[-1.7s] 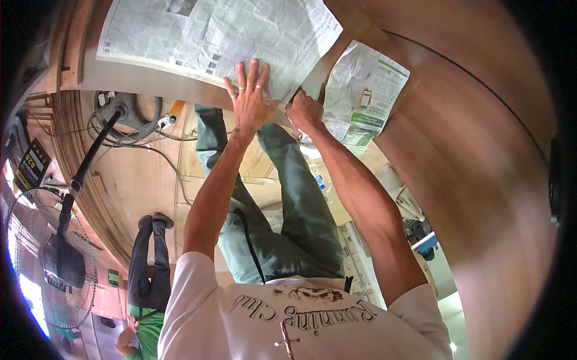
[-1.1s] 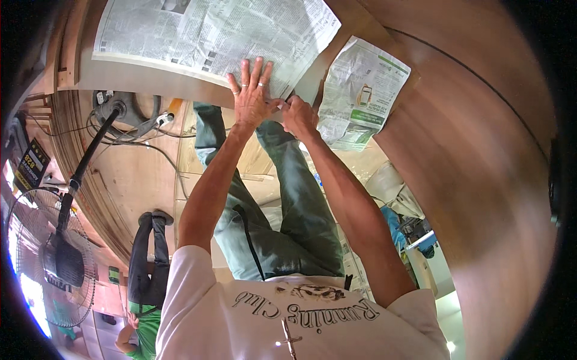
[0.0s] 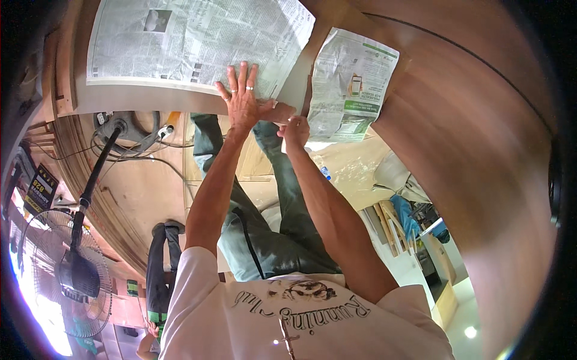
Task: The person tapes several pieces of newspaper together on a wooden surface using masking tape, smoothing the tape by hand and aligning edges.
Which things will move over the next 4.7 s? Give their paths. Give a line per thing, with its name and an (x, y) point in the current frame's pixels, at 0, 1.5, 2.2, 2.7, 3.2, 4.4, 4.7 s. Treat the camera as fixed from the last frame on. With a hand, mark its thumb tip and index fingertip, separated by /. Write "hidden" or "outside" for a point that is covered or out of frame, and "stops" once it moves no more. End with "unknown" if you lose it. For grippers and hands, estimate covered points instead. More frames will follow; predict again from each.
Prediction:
large newspaper sheet: (198, 43) (198, 43) (199, 18) (189, 24) (187, 22) (79, 24) outside
left hand: (278, 102)/(258, 65) (91, 78)/(90, 77) (120, 121)/(116, 117) (127, 102)/(122, 94) (175, 110)/(173, 97) (121, 137)/(119, 138) (90, 200)/(84, 188)
right hand: (293, 114)/(290, 116) (139, 35)/(131, 18) (93, 76)/(92, 70) (105, 115)/(85, 117) (56, 143)/(56, 143) unknown

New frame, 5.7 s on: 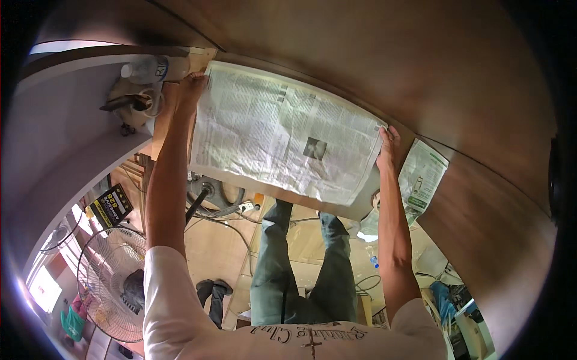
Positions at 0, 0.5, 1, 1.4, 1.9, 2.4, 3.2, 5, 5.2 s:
large newspaper sheet: (287, 133) (288, 120) (288, 118) (287, 117) (284, 117) (281, 119) (282, 119) (281, 120) (288, 123)
left hand: (205, 72)/(205, 73) (206, 66)/(203, 65) (212, 62)/(210, 60) (214, 62)/(211, 57) (213, 56)/(211, 53) (210, 55)/(208, 54) (209, 53)/(206, 52) (194, 49)/(189, 51) (213, 52)/(205, 54)
right hand: (382, 125)/(390, 123) (375, 115)/(381, 116) (380, 116)/(387, 118) (380, 117)/(387, 119) (379, 117)/(385, 119) (382, 118)/(383, 118) (379, 115)/(380, 120) (375, 113)/(377, 116) (381, 118)/(385, 121)

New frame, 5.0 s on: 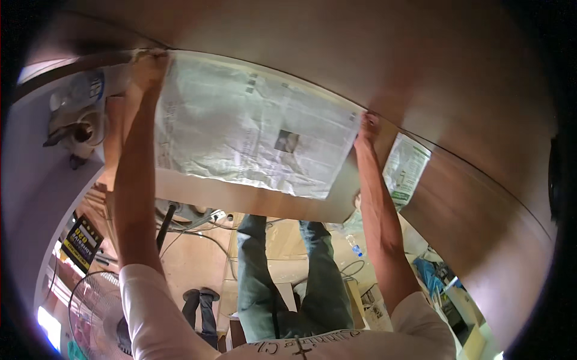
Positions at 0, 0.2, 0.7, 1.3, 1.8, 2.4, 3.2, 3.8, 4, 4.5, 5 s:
large newspaper sheet: (254, 124) (261, 127) (252, 127) (255, 125) (256, 125) (268, 125) (250, 126) stops
left hand: (150, 48)/(144, 52) (172, 50)/(164, 52) (160, 54)/(156, 54) (167, 52)/(161, 51) (166, 48)/(158, 50) (182, 49)/(175, 49) (157, 49)/(155, 48) (173, 47)/(170, 49) (176, 50)/(172, 51) (166, 50)/(160, 50) (169, 143)/(156, 142)
right hand: (358, 109)/(360, 111) (366, 115)/(369, 117) (362, 113)/(364, 116) (364, 112)/(365, 117) (338, 115)/(350, 103) (352, 122)/(367, 112) (246, 99)/(256, 74) (189, 83)/(188, 58) (189, 80)/(188, 57) (185, 81)/(182, 59) (180, 77)/(175, 58)

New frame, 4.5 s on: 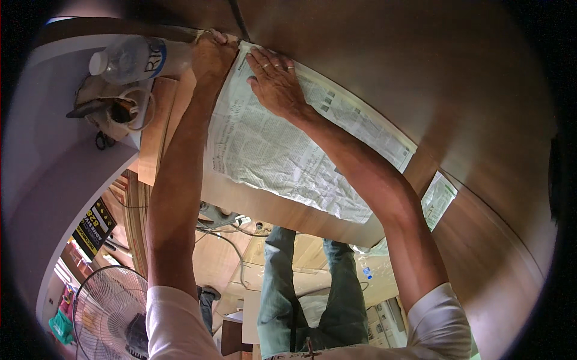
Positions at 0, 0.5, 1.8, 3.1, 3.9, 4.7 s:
roll of masking tape: hidden hidden hidden (403, 237) (404, 284) (317, 282)
left hand: (233, 42)/(226, 40) (221, 144)/(206, 141) (209, 156)/(211, 167) (222, 193)/(224, 190) (383, 256)/(382, 246) (327, 254)/(320, 241)
right hand: (251, 81)/(253, 57) (245, 76)/(244, 54) (254, 79)/(256, 54) (384, 238)/(396, 230) (394, 251)/(390, 243) (333, 229)/(334, 222)

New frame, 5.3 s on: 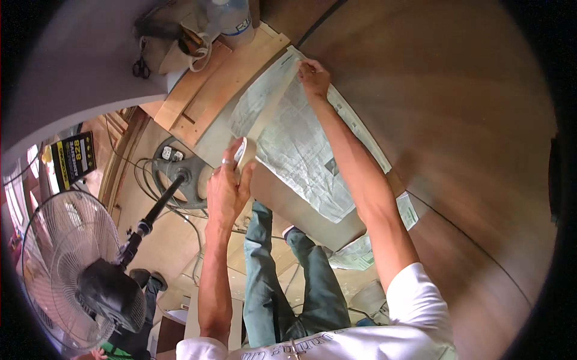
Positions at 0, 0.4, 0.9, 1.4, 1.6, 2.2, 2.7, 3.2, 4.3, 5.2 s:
roll of masking tape: (244, 157) (235, 124) (236, 118) (235, 114) (235, 116) (234, 109) (219, 105) (224, 108) hidden hidden
left hand: (251, 165)/(242, 143) (240, 126)/(234, 112) (241, 120)/(235, 108) (240, 119)/(234, 106) (240, 121)/(235, 108) (235, 112)/(233, 105) (224, 103)/(225, 98) (230, 109)/(225, 111) (237, 119)/(232, 119) (227, 121)/(224, 122)
right hand: (303, 62)/(302, 62) (290, 53)/(291, 53) (289, 49)/(290, 52) (290, 50)/(294, 54) (295, 53)/(298, 55) (298, 70)/(291, 50) (234, 140)/(230, 125) (239, 139)/(232, 127) (267, 102)/(267, 84) (261, 86)/(265, 65)

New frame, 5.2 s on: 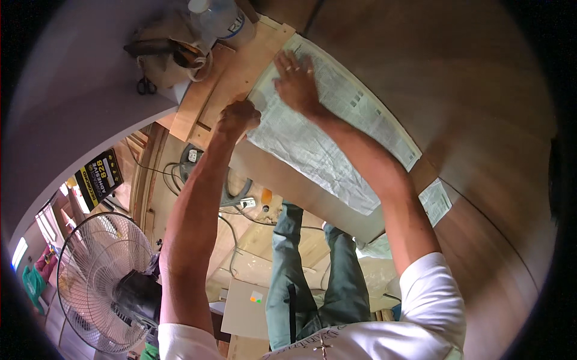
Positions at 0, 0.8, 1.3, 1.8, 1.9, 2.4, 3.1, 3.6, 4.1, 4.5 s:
roll of masking tape: hidden (218, 147) (219, 153) (230, 148) (217, 153) (222, 152) (227, 149) (236, 151) (226, 175) (242, 192)
left hand: (248, 118)/(246, 119) (223, 144)/(215, 142) (220, 145)/(218, 139) (224, 139)/(226, 139) (226, 135)/(226, 138) (230, 131)/(230, 130) (229, 129)/(231, 132) (225, 129)/(230, 129) (218, 150)/(221, 153) (236, 169)/(237, 171)
right hand: (278, 79)/(278, 57) (258, 118)/(254, 95) (251, 132)/(239, 114) (248, 133)/(236, 118) (248, 134)/(235, 119) (247, 129)/(236, 118) (233, 124)/(231, 122) (232, 128)/(231, 124) (233, 128)/(231, 125) (235, 132)/(220, 130)

